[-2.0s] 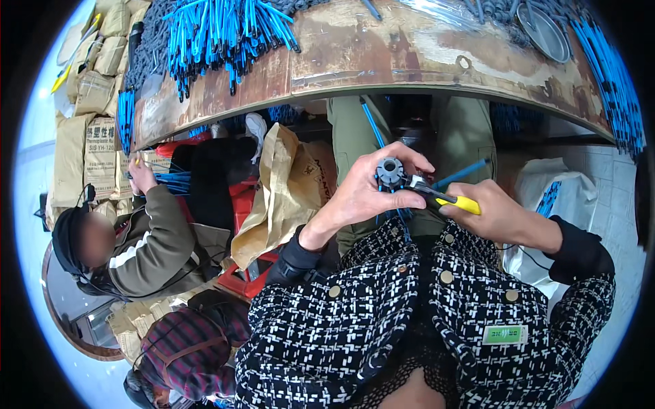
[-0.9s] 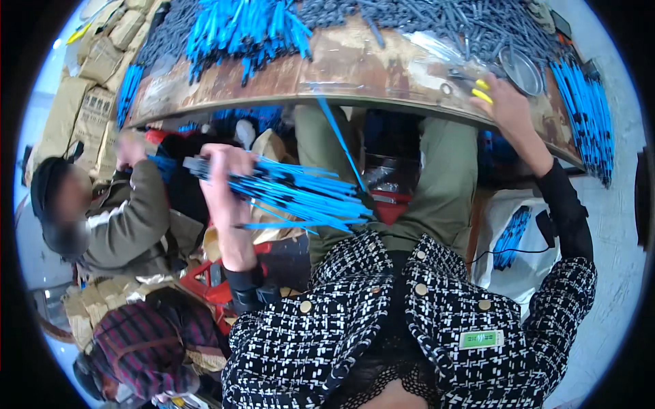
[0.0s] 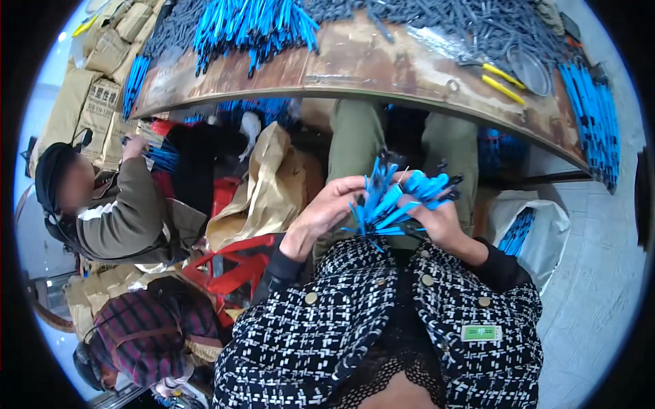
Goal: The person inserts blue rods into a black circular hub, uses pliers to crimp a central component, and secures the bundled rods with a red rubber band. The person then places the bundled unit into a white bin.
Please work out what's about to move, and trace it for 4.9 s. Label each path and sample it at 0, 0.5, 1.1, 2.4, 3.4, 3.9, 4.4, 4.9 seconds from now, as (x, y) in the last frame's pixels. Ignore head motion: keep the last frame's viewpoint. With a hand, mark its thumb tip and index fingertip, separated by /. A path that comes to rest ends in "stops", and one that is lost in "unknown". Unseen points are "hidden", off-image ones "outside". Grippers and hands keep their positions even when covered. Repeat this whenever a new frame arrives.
blue rod assembly with black hub: (399, 196) (387, 212) (384, 209) (386, 176) (404, 222) (405, 218) (403, 218) (392, 198)
thin metal wire: hidden hidden hidden hidden (402, 199) (402, 195) (400, 195) (387, 177)
left hand: (359, 197)/(377, 186) (372, 211)/(380, 205) (367, 193)/(375, 203) (375, 190)/(387, 174) (390, 240)/(389, 225) (393, 232)/(391, 211) (392, 230)/(391, 205) (385, 215)/(384, 196)
right hand: (398, 203)/(389, 182) (386, 215)/(388, 188) (393, 208)/(386, 203) (413, 19)/(400, 10) (411, 193)/(405, 197) (410, 204)/(411, 201) (407, 209)/(407, 204) (430, 221)/(402, 178)

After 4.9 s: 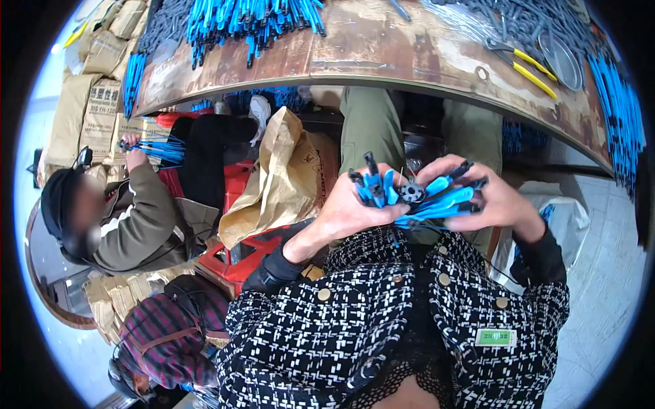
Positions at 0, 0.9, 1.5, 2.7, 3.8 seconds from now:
blue rod assembly with black hub: (413, 196) (414, 224) (416, 214) (436, 184) (422, 200)
thin metal wire: (408, 174) (410, 188) (410, 199) (444, 179) (432, 204)
left hand: (406, 212)/(405, 191) (391, 224)/(402, 212) (401, 224)/(399, 194) (424, 192)/(425, 167) (422, 215)/(424, 193)
right hand: (454, 227)/(425, 177) (417, 240)/(416, 209) (420, 234)/(411, 186) (481, 205)/(463, 155) (502, 217)/(463, 172)

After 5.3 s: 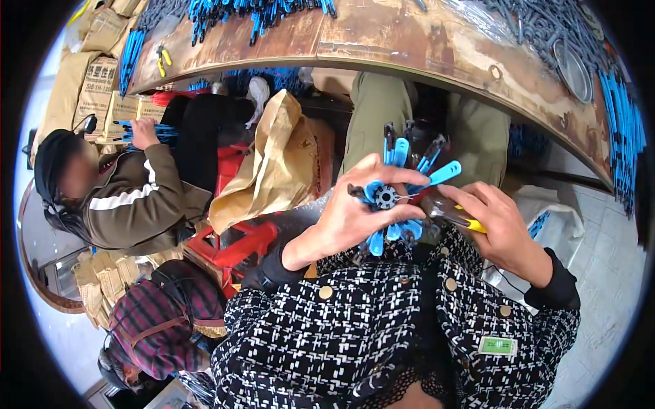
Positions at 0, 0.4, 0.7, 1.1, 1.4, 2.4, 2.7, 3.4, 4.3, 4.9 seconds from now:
yellow-handled pliers: (458, 217) (464, 226) (465, 210) (457, 212) (460, 242) (456, 188) (445, 210) (457, 197) (463, 205) (495, 56)
blue rod assembly with black hub: (395, 192) (405, 198) (407, 187) (412, 189) (415, 199) (404, 165) (396, 179) (405, 180) (406, 175) (357, 124)
thin metal wire: (409, 196) (418, 206) (421, 190) (421, 193) hidden hidden hidden (418, 181) hidden hidden
left hand: (417, 220)/(423, 186) (422, 231)/(430, 193) (425, 216)/(433, 175) (420, 219)/(428, 179) (413, 234)/(423, 187) (412, 195)/(413, 159) (402, 207)/(406, 175) (408, 206)/(417, 179) (403, 204)/(410, 182) (309, 74)/(323, 44)
right hand: (467, 223)/(452, 190) (466, 220)/(455, 191) (466, 211)/(456, 180) (461, 207)/(455, 174) (448, 263)/(455, 226) (458, 210)/(470, 179) (434, 211)/(432, 221) (460, 218)/(461, 191) (452, 217)/(472, 207) (492, 77)/(500, 47)

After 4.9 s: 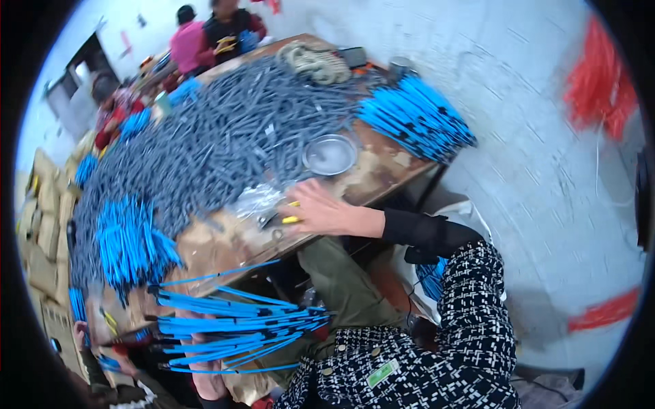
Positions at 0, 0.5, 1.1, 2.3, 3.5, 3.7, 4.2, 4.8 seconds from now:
yellow-handled pliers: (287, 215) (306, 207) stops
blue rod assembly with black hub: (237, 325) (388, 113) (444, 107) hidden hidden hidden hidden hidden
red plastic tie string: hidden hidden hidden (548, 126) (442, 209) (451, 189) (434, 224) (424, 117)
left hand: (199, 316)/(197, 295) (273, 166)/(270, 149) (349, 222)/(356, 213) (400, 229)/(407, 216) (402, 199)/(412, 199) (371, 172)/(391, 169) (429, 221)/(442, 227) (389, 141)/(394, 150)
right hand: (291, 232)/(283, 208) (421, 170)/(429, 123) (456, 129)/(462, 114) (513, 175)/(506, 172) (471, 204)/(455, 204) (505, 193)/(493, 187) (453, 223)/(442, 226) (457, 86)/(456, 89)

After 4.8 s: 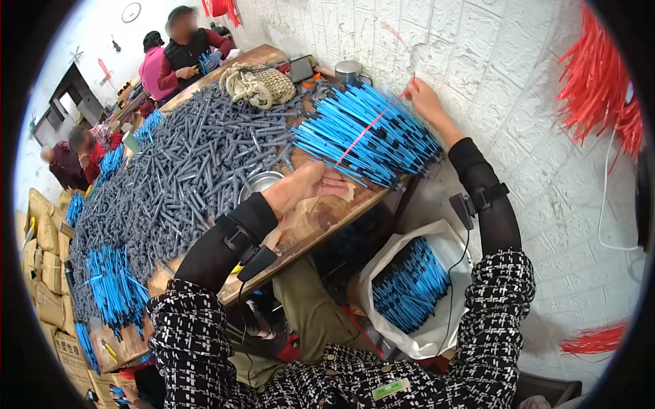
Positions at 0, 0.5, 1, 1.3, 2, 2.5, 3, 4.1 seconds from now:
large bundle of blue rod assemblies: (368, 135) (359, 139) (359, 149) (342, 153) (337, 104) (320, 127) (208, 408) (234, 383)
red plastic tie string: (366, 130) (360, 137) (358, 136) (340, 136) (352, 151) (334, 175) (350, 286) (209, 315)
left hand: (328, 165)/(337, 173) (324, 151)/(335, 155) (323, 152)/(329, 155) (307, 150)/(316, 147) (281, 99)/(295, 99) (283, 121)/(297, 121) (168, 293)/(193, 264) (213, 325)/(233, 319)
right hand: (403, 84)/(404, 88) (385, 113)/(393, 118) (402, 118)/(399, 122) (362, 123)/(359, 132) (398, 90)/(386, 91) (383, 115)/(373, 111) (277, 302)/(273, 295) (291, 380)/(290, 380)

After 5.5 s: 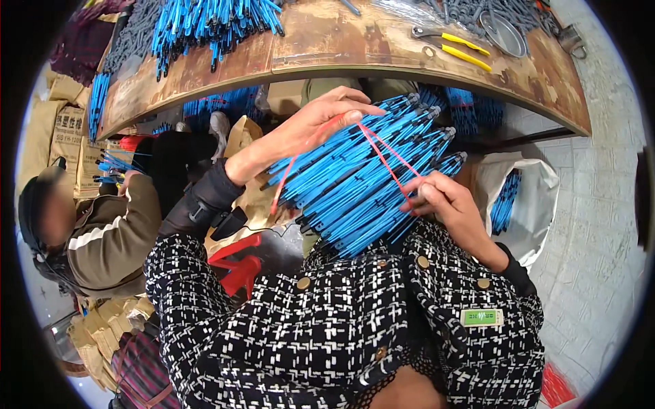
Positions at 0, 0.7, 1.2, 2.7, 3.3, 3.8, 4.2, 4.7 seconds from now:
large bundle of blue rod assemblies: (363, 174) (364, 170) (366, 181) (374, 178) (369, 185) (371, 178) (377, 174) (371, 174)
red plastic tie string: (384, 155) (354, 147) (364, 181) (407, 156) (385, 165) (402, 169) (394, 168) (395, 157)
left hand: (364, 118)/(378, 114) (336, 101)/(331, 104) (368, 140)/(371, 145) (403, 140)/(398, 146) (405, 170)/(403, 178) (375, 131)/(377, 157) (367, 132)/(369, 159) (384, 144)/(382, 152)
right hand: (421, 192)/(412, 200) (386, 240)/(385, 242) (398, 193)/(396, 203) (348, 105)/(359, 115) (364, 99)/(372, 118) (404, 115)/(410, 134) (418, 172)/(417, 191) (406, 115)/(406, 131)

